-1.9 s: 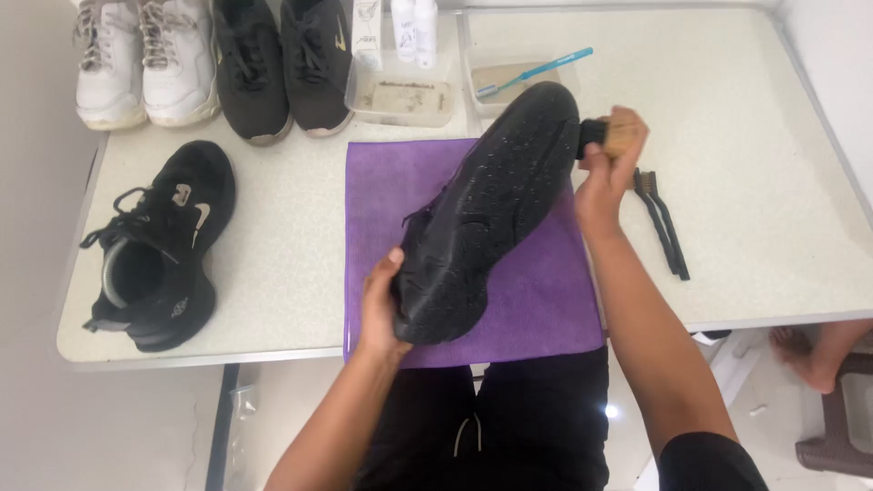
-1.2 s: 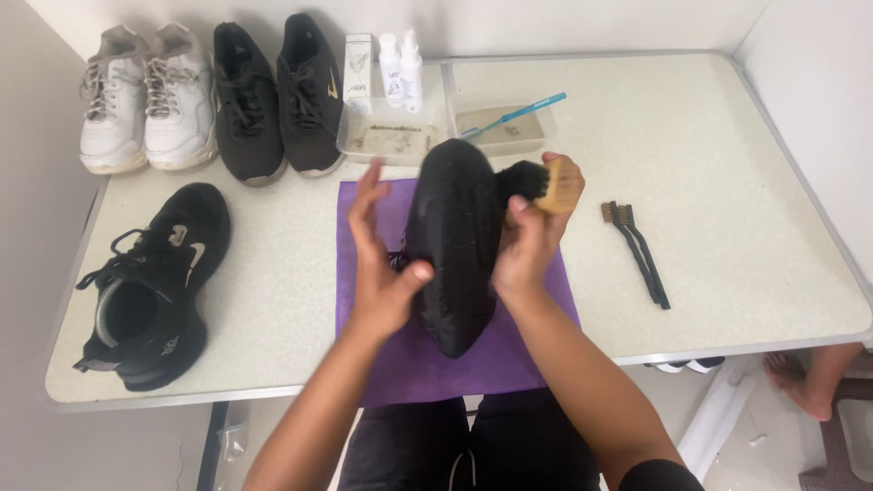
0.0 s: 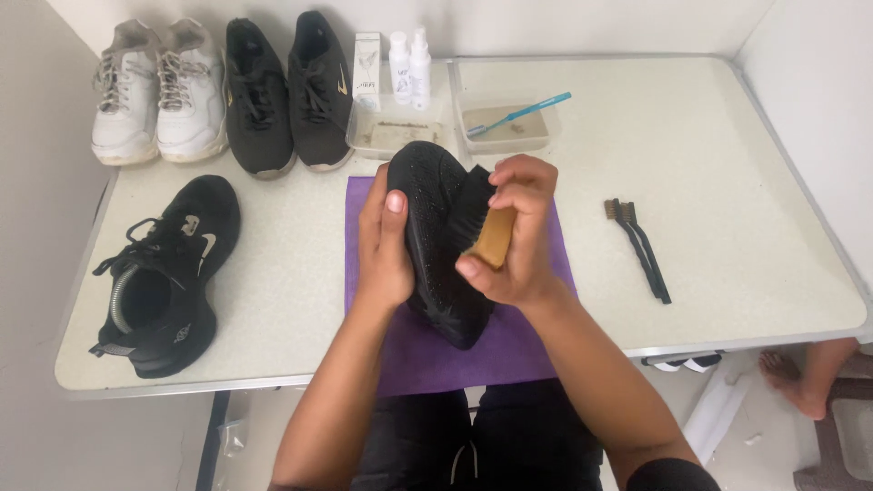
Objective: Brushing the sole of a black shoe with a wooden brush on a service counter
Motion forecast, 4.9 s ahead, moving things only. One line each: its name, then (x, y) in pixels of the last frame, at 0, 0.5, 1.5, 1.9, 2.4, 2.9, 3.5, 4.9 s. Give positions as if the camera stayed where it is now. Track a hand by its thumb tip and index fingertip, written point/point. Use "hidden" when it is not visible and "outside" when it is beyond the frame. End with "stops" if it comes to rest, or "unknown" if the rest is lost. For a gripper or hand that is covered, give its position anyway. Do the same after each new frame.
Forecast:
black sneaker: (439, 245) (439, 252) (456, 223) (449, 221) (447, 234) (455, 234) stops
wooden shoe brush: (484, 226) (500, 238) (526, 167) (501, 187) (501, 207) (526, 154) (524, 171) (505, 231)
left hand: (394, 192)/(425, 165) (403, 182)/(430, 177) (435, 165)/(442, 208) (416, 160)/(426, 208) (414, 186)/(424, 232) (434, 186)/(440, 224) (441, 176)/(444, 217) (436, 185)/(442, 223)
right hand: (456, 262)/(499, 212) (455, 274)/(526, 235) (547, 175)/(519, 145) (498, 203)/(496, 169) (484, 235)/(494, 193) (513, 176)/(520, 131) (491, 216)/(538, 123) (485, 266)/(495, 192)

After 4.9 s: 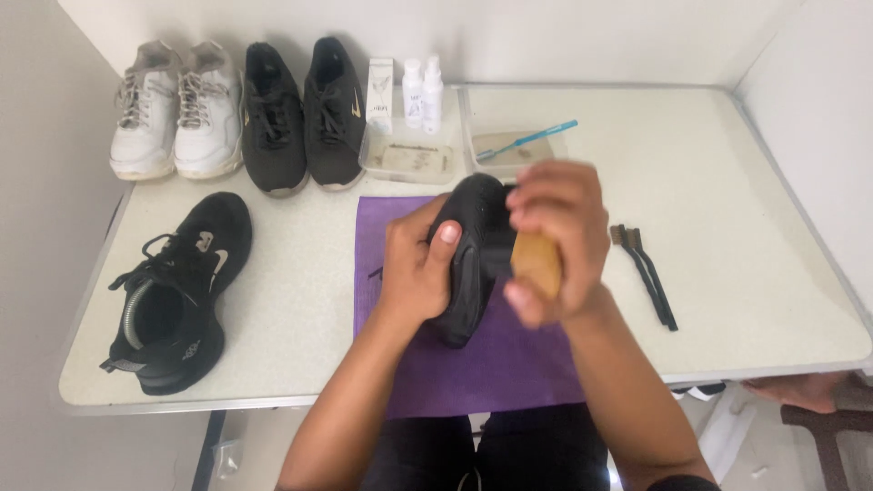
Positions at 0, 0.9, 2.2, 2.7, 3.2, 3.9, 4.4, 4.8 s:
black sneaker: (472, 259) (490, 273) (483, 274) (479, 283) (473, 285) (486, 282) (488, 275) (485, 271)
wooden shoe brush: (524, 258) (559, 237) (531, 330) (565, 213) (507, 352) (524, 352) (563, 260) (553, 267)
left hand: (455, 211)/(458, 247) (489, 244)/(495, 241) (475, 239)/(495, 234) (470, 250)/(489, 238) (446, 263)/(472, 256) (468, 257)/(480, 259) (478, 242)/(493, 235) (467, 233)/(477, 253)
right hand: (504, 292)/(514, 220) (544, 267)/(553, 203) (478, 393)/(506, 331) (551, 239)/(568, 188) (482, 418)/(495, 371) (504, 396)/(527, 345) (558, 279)/(564, 244) (545, 293)/(553, 247)

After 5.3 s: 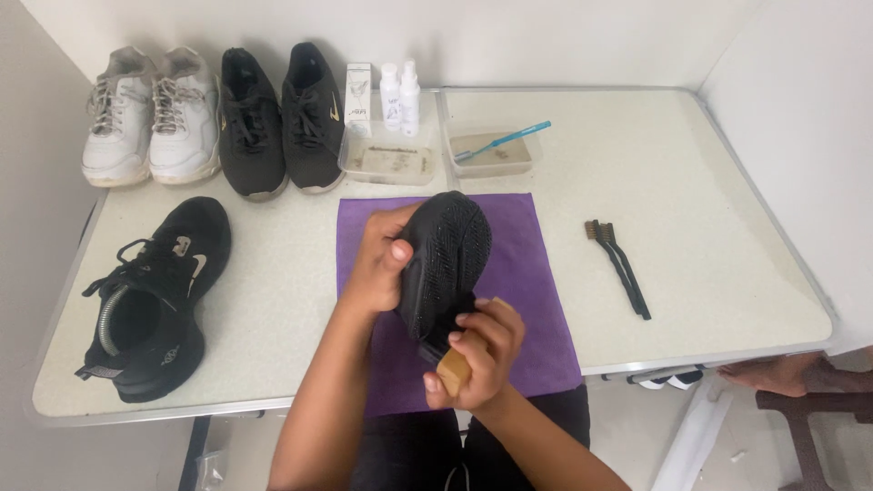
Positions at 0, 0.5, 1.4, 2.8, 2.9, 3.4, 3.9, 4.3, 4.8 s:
black sneaker: (445, 270) (449, 273) (386, 290) (410, 333) (410, 332) (415, 332) (412, 341) (346, 311) (374, 297)
wooden shoe brush: (453, 357) (477, 339) (474, 301) hidden hidden hidden hidden (463, 353) (468, 353)
left hand: (402, 246)/(426, 249) (421, 257)/(435, 259) (383, 304)/(344, 218) (268, 365)/(266, 278) (268, 360)/(267, 271) (263, 353)/(271, 270) (251, 367)/(259, 278) (339, 337)/(287, 266) (390, 322)/(319, 256)
right hand: (434, 380)/(456, 341) (448, 353)/(479, 317) (463, 301)/(477, 285) (549, 353)/(541, 281) (560, 356)/(545, 288) (561, 366)/(559, 295) (606, 349)/(566, 309) (452, 340)/(456, 314) (458, 377)/(458, 338)

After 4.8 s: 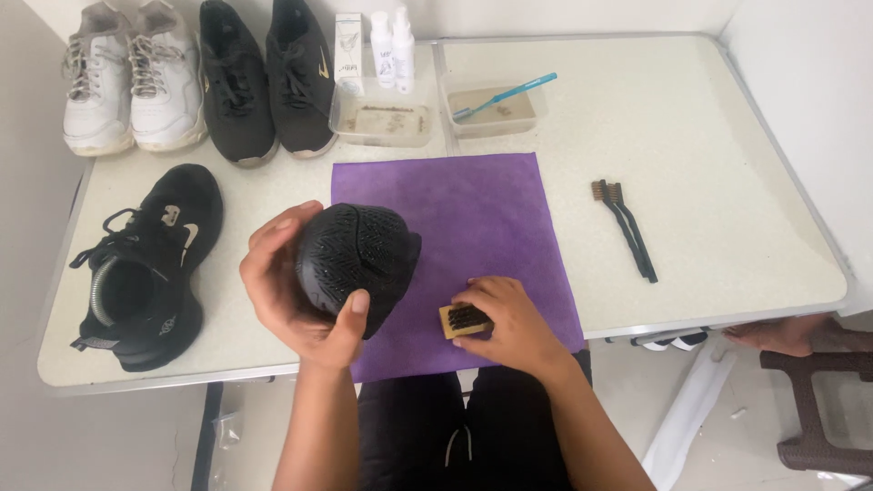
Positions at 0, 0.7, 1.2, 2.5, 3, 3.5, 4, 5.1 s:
black sneaker: (356, 266) (355, 205) (350, 198) (347, 176) (375, 185) (381, 184) (378, 180) (407, 178)
wooden shoe brush: (465, 319) (476, 283) (476, 277) stops
left hand: (374, 292)/(294, 224) (358, 234)/(297, 123) (361, 204)/(302, 108) (324, 152)/(292, 104) (375, 183)/(332, 128) (383, 180)/(342, 124) (380, 181)/(337, 123) (420, 205)/(379, 141)
right hand: (455, 343)/(454, 304) (462, 290)/(482, 266) (487, 273)/(490, 259) (458, 290)/(480, 255) stops

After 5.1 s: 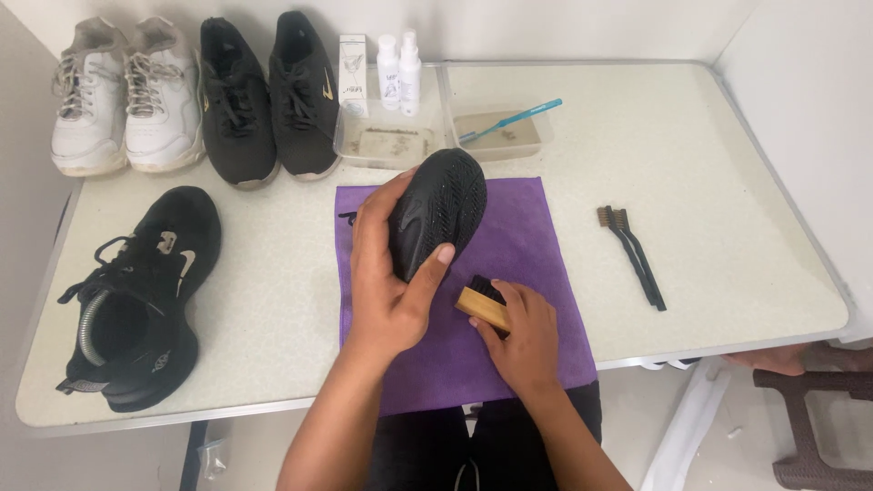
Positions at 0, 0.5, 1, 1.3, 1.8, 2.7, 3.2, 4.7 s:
black sneaker: (436, 215) (433, 217) (430, 215) (432, 214) (428, 208) (460, 211) (418, 220) (361, 227)
wooden shoe brush: (486, 304) (484, 303) (485, 304) (485, 304) (482, 300) (509, 251) (529, 254) (678, 275)
left hand: (449, 243)/(410, 177) (445, 239)/(404, 174) (441, 236)/(400, 173) (444, 237)/(401, 173) (431, 223)/(392, 159) (471, 239)/(437, 172) (421, 231)/(381, 168) (381, 299)/(290, 218)
right hand: (473, 317)/(494, 278) (473, 317)/(497, 278) (473, 316)/(496, 277) (473, 316)/(496, 277) (471, 315)/(493, 278) (511, 262)/(524, 227) (526, 259)/(536, 238) (640, 283)/(706, 252)

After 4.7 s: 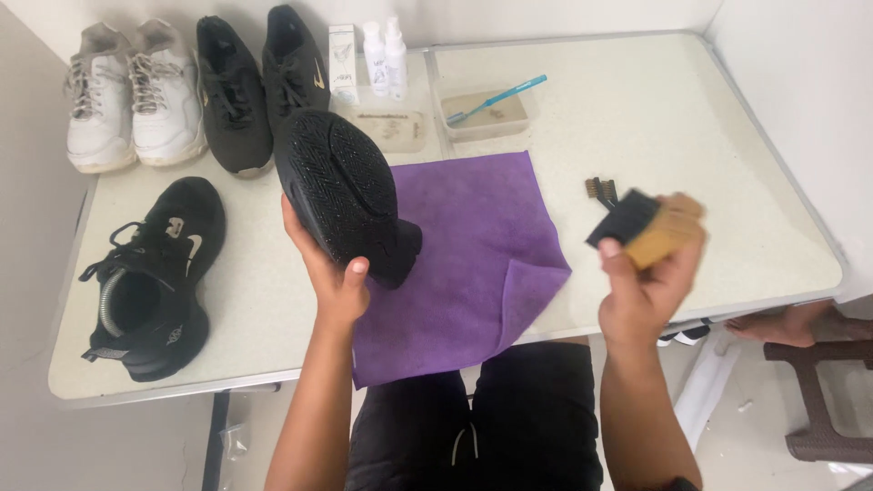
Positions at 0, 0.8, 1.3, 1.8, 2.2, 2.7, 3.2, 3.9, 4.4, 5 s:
black sneaker: (346, 198) (326, 209) (372, 170) hidden hidden hidden hidden hidden hidden hidden
wooden shoe brush: (644, 229) (553, 284) (496, 207) (459, 216) (474, 201) (479, 199) (450, 265) (399, 280) (433, 233) (426, 277)
left hand: (367, 263)/(281, 192) (315, 262)/(276, 229) (335, 192)/(349, 166) unknown
right hand: (610, 240)/(669, 205) (549, 303)/(559, 279) (504, 222)/(499, 185) (447, 251)/(458, 187) (458, 226)/(476, 178) (463, 221)/(481, 176) (431, 271)/(444, 245) (382, 313)/(393, 257) (411, 260)/(430, 208) (413, 306)/(414, 258)

